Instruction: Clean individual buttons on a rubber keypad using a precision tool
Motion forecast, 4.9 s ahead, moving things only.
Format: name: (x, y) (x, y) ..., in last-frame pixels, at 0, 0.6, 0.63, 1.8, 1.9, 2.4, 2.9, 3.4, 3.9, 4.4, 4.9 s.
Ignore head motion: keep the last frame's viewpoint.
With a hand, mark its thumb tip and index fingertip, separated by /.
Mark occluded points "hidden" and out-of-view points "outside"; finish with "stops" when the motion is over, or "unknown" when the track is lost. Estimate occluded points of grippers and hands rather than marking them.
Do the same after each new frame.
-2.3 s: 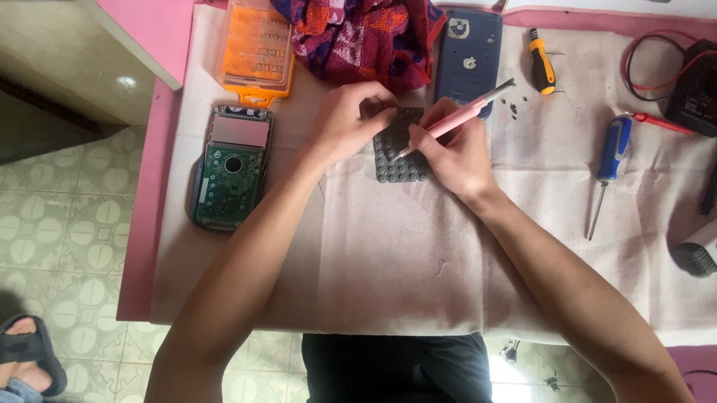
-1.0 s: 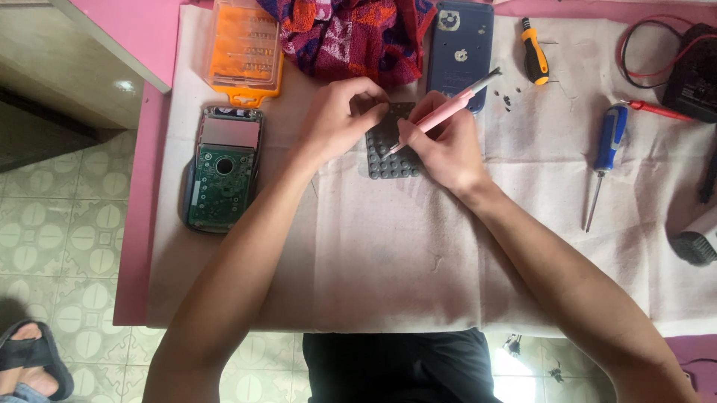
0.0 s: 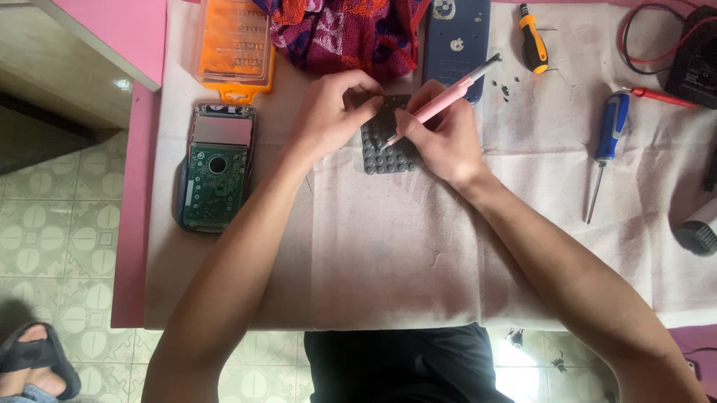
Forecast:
pink and gray mechanical pencil: (440, 102) (445, 102) (443, 102) (429, 108) stops
right hand: (397, 113)/(407, 119) (402, 109)/(412, 117) (398, 111)/(409, 117) (386, 117)/(398, 123) stops

